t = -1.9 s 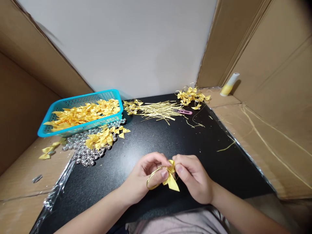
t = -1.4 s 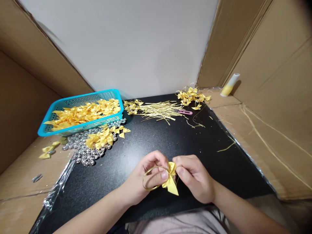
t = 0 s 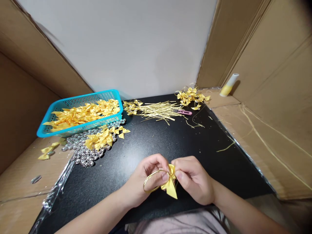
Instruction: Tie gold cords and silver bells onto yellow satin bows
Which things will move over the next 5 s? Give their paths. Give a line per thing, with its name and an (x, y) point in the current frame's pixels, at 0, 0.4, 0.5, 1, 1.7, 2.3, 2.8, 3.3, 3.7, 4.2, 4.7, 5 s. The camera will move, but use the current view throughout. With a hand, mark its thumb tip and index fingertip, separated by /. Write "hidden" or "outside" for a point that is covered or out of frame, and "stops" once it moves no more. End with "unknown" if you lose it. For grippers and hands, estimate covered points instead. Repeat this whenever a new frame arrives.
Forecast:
gold cord: (153, 174) (153, 174) (153, 174) (154, 174) (153, 175) (156, 183) (157, 186) (159, 180) (160, 175) (160, 175) (159, 170) (158, 169)
left hand: (171, 176)/(164, 176) (171, 176)/(165, 174) (171, 175)/(164, 174) (172, 176)/(164, 174) (170, 176)/(162, 173) (173, 182)/(161, 180) (173, 182)/(162, 179) (172, 181)/(170, 185) (172, 184)/(174, 180) (173, 183)/(173, 178) (171, 174)/(171, 172) (168, 172)/(168, 169)
right hand: (175, 173)/(186, 184) (174, 174)/(184, 185) (173, 173)/(182, 185) (174, 171)/(181, 185) (175, 170)/(180, 185) (173, 175)/(185, 187) (174, 176)/(186, 186) (173, 175)/(184, 185) (173, 173)/(184, 185) (174, 174)/(178, 189) (171, 168)/(175, 180) (170, 166)/(175, 177)

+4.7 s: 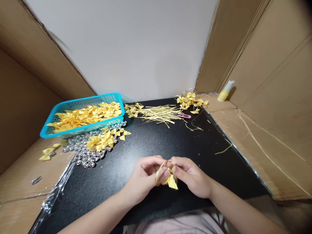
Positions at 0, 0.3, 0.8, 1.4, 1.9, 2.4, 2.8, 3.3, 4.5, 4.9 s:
yellow satin bow: (171, 178) (169, 176) (168, 174) (168, 174) (168, 172) (166, 171) (167, 170) (167, 172) (166, 166) (167, 168)
gold cord: (160, 170) (159, 169) (162, 176) (161, 174) (163, 178) (162, 175) (164, 173) (161, 175) (167, 168) (165, 169)
left hand: (172, 173)/(171, 172) (169, 171)/(168, 169) (169, 170)/(162, 169) (170, 169)/(162, 171) (169, 170)/(164, 169) (166, 163)/(161, 168) (164, 164)/(160, 169) (167, 167)/(161, 168) (163, 166)/(160, 171) (165, 167)/(159, 170)
right hand: (172, 168)/(175, 180) (170, 166)/(175, 177) (169, 167)/(173, 178) (170, 167)/(175, 178) (168, 166)/(174, 177) (169, 165)/(175, 175) (169, 165)/(175, 176) (168, 165)/(174, 176) (173, 159)/(170, 164) (172, 161)/(169, 163)

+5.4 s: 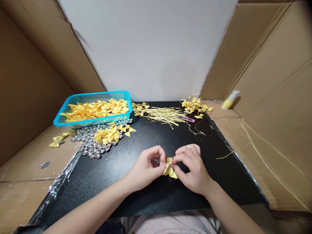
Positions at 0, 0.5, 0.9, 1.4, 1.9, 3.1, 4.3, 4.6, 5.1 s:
yellow satin bow: (170, 168) (170, 169) (170, 169) (171, 166) (171, 165) (171, 165) (169, 163) stops
gold cord: (167, 167) (168, 167) (168, 167) (172, 163) (173, 159) (171, 160) (174, 159) (174, 168) (173, 175)
left hand: (173, 165)/(163, 164) (169, 167)/(164, 168) (171, 169)/(164, 167) (173, 164)/(165, 163) (175, 163)/(164, 162) (173, 162)/(170, 164) (173, 160)/(167, 163) (171, 160)/(168, 164) (169, 161)/(166, 166)
right hand: (175, 162)/(174, 165) (171, 163)/(172, 164) (173, 162)/(175, 168) (178, 158)/(179, 163) (180, 156)/(179, 160) (176, 156)/(176, 160) (191, 156)/(188, 157) (171, 162)/(172, 164) (174, 161)/(177, 166)

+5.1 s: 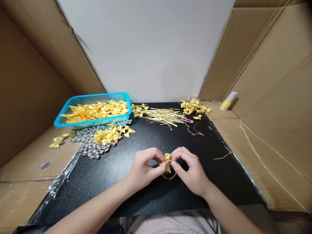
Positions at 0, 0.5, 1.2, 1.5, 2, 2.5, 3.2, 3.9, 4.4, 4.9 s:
yellow satin bow: (168, 162) (169, 162) (169, 162) (170, 164) (169, 164) (169, 164) (167, 160) (163, 156) (163, 156) (167, 159)
gold cord: (171, 175) (171, 176) (173, 176) (173, 176) (170, 171) (168, 171) (168, 171) (172, 168) (185, 167) (175, 157)
left hand: (167, 162)/(164, 167) (167, 161)/(167, 164) (173, 168)/(168, 154) (173, 167)/(172, 160) (174, 168)/(171, 160) (173, 165)/(171, 162) (165, 160)/(168, 160) (164, 154)/(163, 154) (166, 155)/(163, 154) (170, 156)/(165, 157)
right hand: (172, 162)/(174, 167) (171, 163)/(174, 169) (172, 160)/(172, 168) (172, 161)/(172, 168) (171, 162)/(173, 169) (171, 162)/(172, 169) (169, 169)/(176, 174) (186, 189)/(191, 187) (221, 194)/(219, 191) (193, 159)/(198, 166)

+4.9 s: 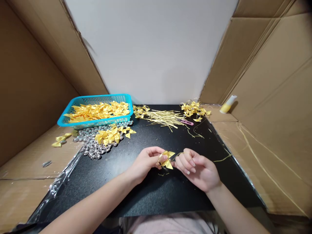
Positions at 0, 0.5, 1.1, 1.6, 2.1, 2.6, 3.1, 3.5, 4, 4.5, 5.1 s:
yellow satin bow: (168, 159) (169, 159) (170, 160) (169, 160) (166, 162) (167, 165) (168, 168) (167, 167) (166, 164) (167, 168) (171, 168)
gold cord: (175, 158) (177, 155) (177, 155) (176, 157) (180, 157) (184, 159) (187, 154) (189, 152) (191, 146) (190, 149) (188, 149)
left hand: (170, 157)/(166, 158) (171, 157)/(167, 158) (175, 160)/(169, 160) (167, 160)/(169, 162) (170, 161)/(165, 159) (171, 164)/(167, 164) (170, 168)/(167, 167) (171, 167)/(167, 167) (170, 161)/(166, 162) (172, 162)/(171, 161) (173, 163)/(175, 163)
right hand: (194, 159)/(198, 167) (190, 159)/(196, 166) (192, 159)/(196, 166) (192, 159)/(197, 166) (208, 150)/(212, 156) (213, 149)/(216, 153) (216, 146)/(219, 145) (223, 143)/(227, 143) (214, 136)/(220, 133) (216, 136)/(218, 135) (209, 141)/(208, 142)

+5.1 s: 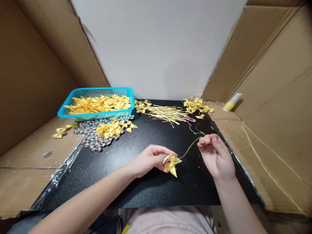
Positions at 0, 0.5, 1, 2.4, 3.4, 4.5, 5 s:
yellow satin bow: (172, 164) (174, 165) (172, 162) (170, 160) (168, 158) (164, 150) (159, 144)
gold cord: (191, 146) (181, 157) (182, 153) (181, 154) (174, 156) (176, 147) (176, 146)
left hand: (175, 158)/(176, 158) (175, 178)/(181, 158) (177, 171)/(181, 156) (173, 162)/(171, 157) (173, 157)/(168, 154) (164, 150)/(164, 150) (156, 146)/(160, 147)
right hand: (213, 138)/(211, 139) (193, 149)/(195, 158) (179, 156)/(198, 160) (177, 156)/(197, 163) (174, 160)/(192, 162) (186, 145)/(184, 149) (189, 146)/(188, 146)

